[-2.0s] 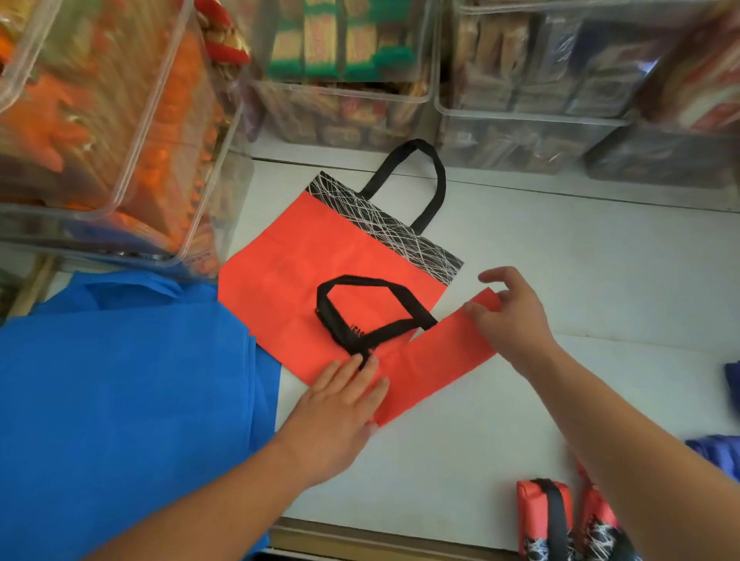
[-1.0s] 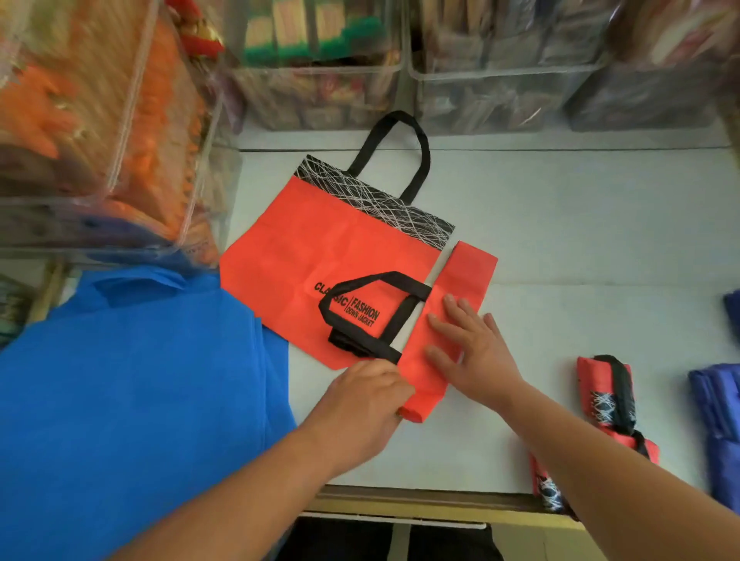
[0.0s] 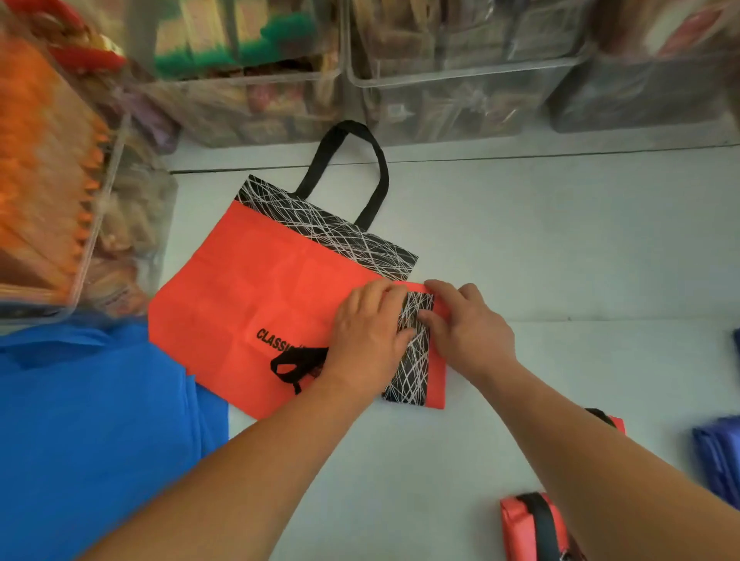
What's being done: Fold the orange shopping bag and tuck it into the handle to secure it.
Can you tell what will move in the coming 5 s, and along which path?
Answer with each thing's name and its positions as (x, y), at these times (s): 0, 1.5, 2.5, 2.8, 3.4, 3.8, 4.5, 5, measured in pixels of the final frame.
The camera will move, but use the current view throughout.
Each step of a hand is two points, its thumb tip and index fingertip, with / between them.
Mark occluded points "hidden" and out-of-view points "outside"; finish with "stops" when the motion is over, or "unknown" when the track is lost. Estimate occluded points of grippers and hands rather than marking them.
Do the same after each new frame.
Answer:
orange shopping bag with black handles: (407, 347) (402, 379) (391, 399) (386, 403) (396, 411) (384, 407) (383, 396) (381, 397)
left hand: (411, 333)/(404, 289) (410, 354)/(381, 338) (342, 419)/(349, 408) (351, 430)/(358, 417) (377, 432)/(373, 434) (307, 456)/(312, 450) (298, 396)/(296, 423) (301, 431)/(318, 434)
right hand: (425, 305)/(430, 281) (424, 352)/(414, 356) (385, 363)/(386, 328) (384, 368)/(382, 333) (386, 379)/(374, 344) (375, 390)/(374, 346) (359, 399)/(367, 346) (366, 389)/(363, 348)

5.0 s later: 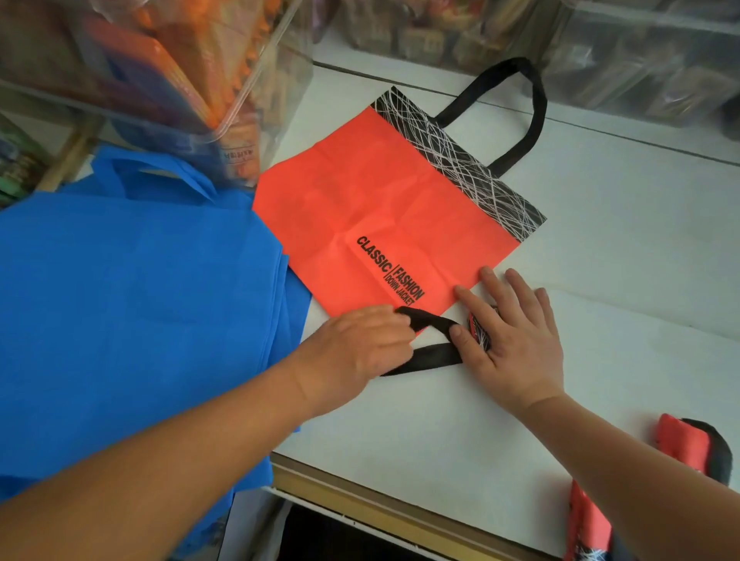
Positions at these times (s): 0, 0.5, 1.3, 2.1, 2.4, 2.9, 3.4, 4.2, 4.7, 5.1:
orange shopping bag with black handles: (479, 335) (477, 336) (477, 336) (462, 350) (455, 350) (446, 353) (457, 355) (445, 358) (491, 353) (540, 424)
left hand: (387, 341)/(400, 352) (389, 347)/(386, 341) (405, 308)/(387, 330) (392, 333)/(377, 354) (388, 338)/(373, 336) (373, 380)/(364, 364) (406, 317)/(392, 325) (400, 325)/(383, 340) (412, 323)/(394, 347) (468, 352)/(441, 372)
right hand: (461, 325)/(464, 286) (458, 328)/(464, 285) (452, 333)/(456, 290) (431, 340)/(436, 298) (435, 340)/(433, 299) (433, 340)/(431, 299) (420, 347)/(427, 304) (443, 342)/(432, 304) (478, 344)/(507, 354) (519, 463)/(555, 433)

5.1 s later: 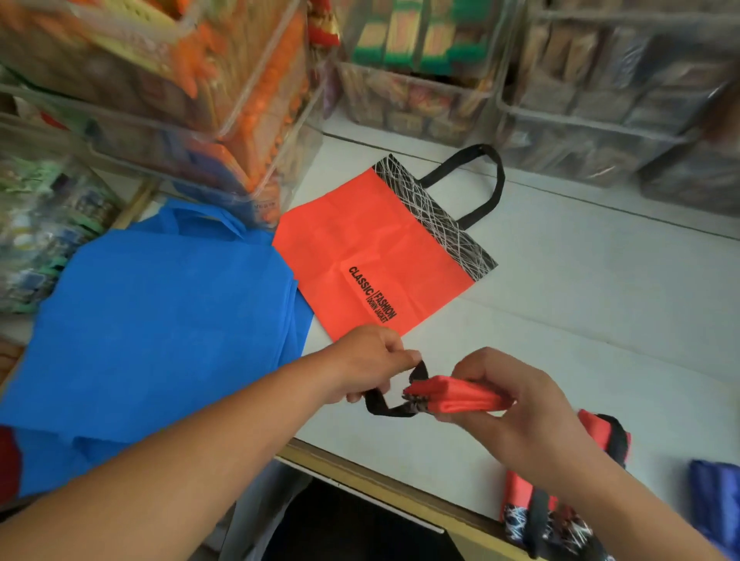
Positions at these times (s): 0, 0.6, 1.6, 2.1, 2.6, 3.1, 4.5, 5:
orange shopping bag with black handles: (457, 394) (529, 445) (588, 466) (684, 480) (585, 442) (556, 419) (546, 418) (546, 418)
orange shopping bag with black handles and Classic Fashion print: (380, 252) (380, 252) (380, 252) (380, 252) (380, 252) (380, 252) (395, 262) (405, 307)
left hand: (420, 351)/(400, 364) (511, 366)/(529, 393) (528, 390)/(516, 398) (664, 367)/(680, 406) (587, 423)/(565, 393) (541, 420)/(539, 403) (365, 350)/(373, 335) (334, 367)/(353, 318)
right hand: (435, 412)/(454, 391) (483, 442)/(506, 430) (568, 439)/(597, 443) (680, 393)/(694, 413) (587, 397)/(588, 376) (694, 479)/(675, 478) (400, 349)/(390, 351) (410, 390)/(425, 379)

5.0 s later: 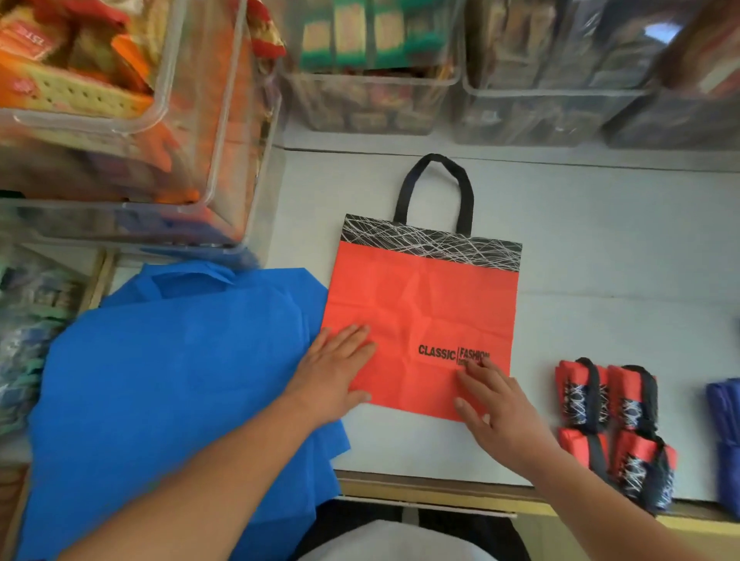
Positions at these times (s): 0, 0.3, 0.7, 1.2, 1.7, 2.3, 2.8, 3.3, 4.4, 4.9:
orange shopping bag with black handles and Classic Fashion print: (424, 315) (424, 314) (425, 326) (428, 328) (427, 331) (421, 328) (435, 325) (433, 325) (450, 318) (451, 328)
left hand: (371, 392)/(374, 337) (371, 390)/(372, 342) (369, 353)/(370, 355) (348, 284)/(361, 320) (377, 350)/(395, 313) (345, 372)/(372, 348) (361, 312)/(358, 319) (371, 309)/(367, 305) (439, 389)/(440, 386) (441, 301)/(446, 330)
right hand: (455, 397)/(459, 377) (446, 409)/(460, 370) (454, 420)/(459, 378) (522, 334)/(511, 350) (501, 308)/(508, 319) (443, 346)/(449, 308) (503, 328)/(504, 316) (493, 300)/(512, 302) (431, 326)/(437, 281) (469, 342)/(448, 338)

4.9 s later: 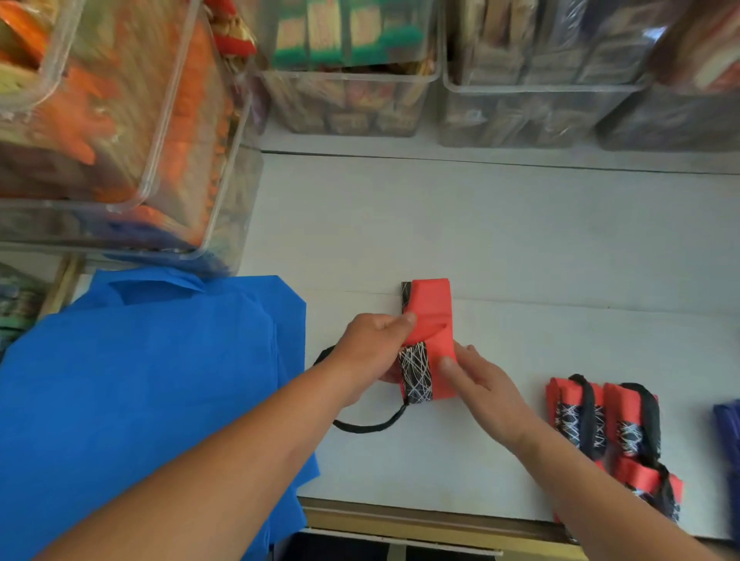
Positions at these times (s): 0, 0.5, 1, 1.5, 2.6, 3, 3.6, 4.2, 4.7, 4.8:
orange shopping bag with black handles and Classic Fashion print: (428, 341) (422, 324) (427, 325) (420, 331) (419, 336) (418, 341) (418, 327) (418, 324) (410, 335) (407, 336)
left hand: (416, 311)/(423, 342) (413, 349)/(419, 300) (407, 358)/(412, 323) (409, 369)/(411, 343) (437, 386)/(428, 339) (390, 373)/(409, 357) (415, 306)/(395, 308) (402, 321)/(407, 298) (392, 366)/(384, 333) (407, 367)/(395, 329)
right hand: (445, 357)/(426, 352) (441, 300)/(451, 322) (413, 286)/(412, 273) (414, 290)/(423, 294) (413, 296)/(425, 304) (413, 297)/(425, 305) (422, 311)/(425, 315) (430, 302)/(427, 296) (410, 306)/(403, 288) (410, 308)/(404, 287)

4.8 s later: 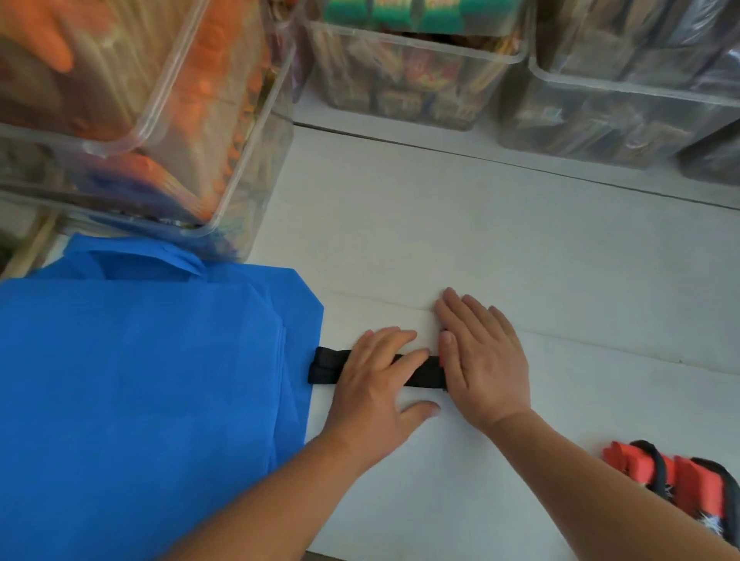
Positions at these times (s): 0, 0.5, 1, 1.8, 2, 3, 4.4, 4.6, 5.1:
orange shopping bag with black handles and Classic Fashion print: (442, 365) (445, 379) (459, 391) (446, 389) (446, 387) (447, 391) (445, 389) (444, 387) (437, 386)
left hand: (439, 403)/(428, 355) (428, 396)/(429, 385) (367, 378)/(362, 398) (363, 394)/(385, 375) (357, 419)/(383, 400) (365, 369)/(353, 389) (377, 359)/(363, 380) (382, 359)/(363, 379) (384, 359)/(366, 382)
right hand: (452, 332)/(443, 305) (450, 340)/(437, 311) (435, 389)/(434, 335) (426, 376)/(417, 344) (425, 375)/(427, 329) (404, 393)/(416, 341) (391, 404)/(414, 339) (392, 399)/(416, 339) (420, 379)/(412, 341)

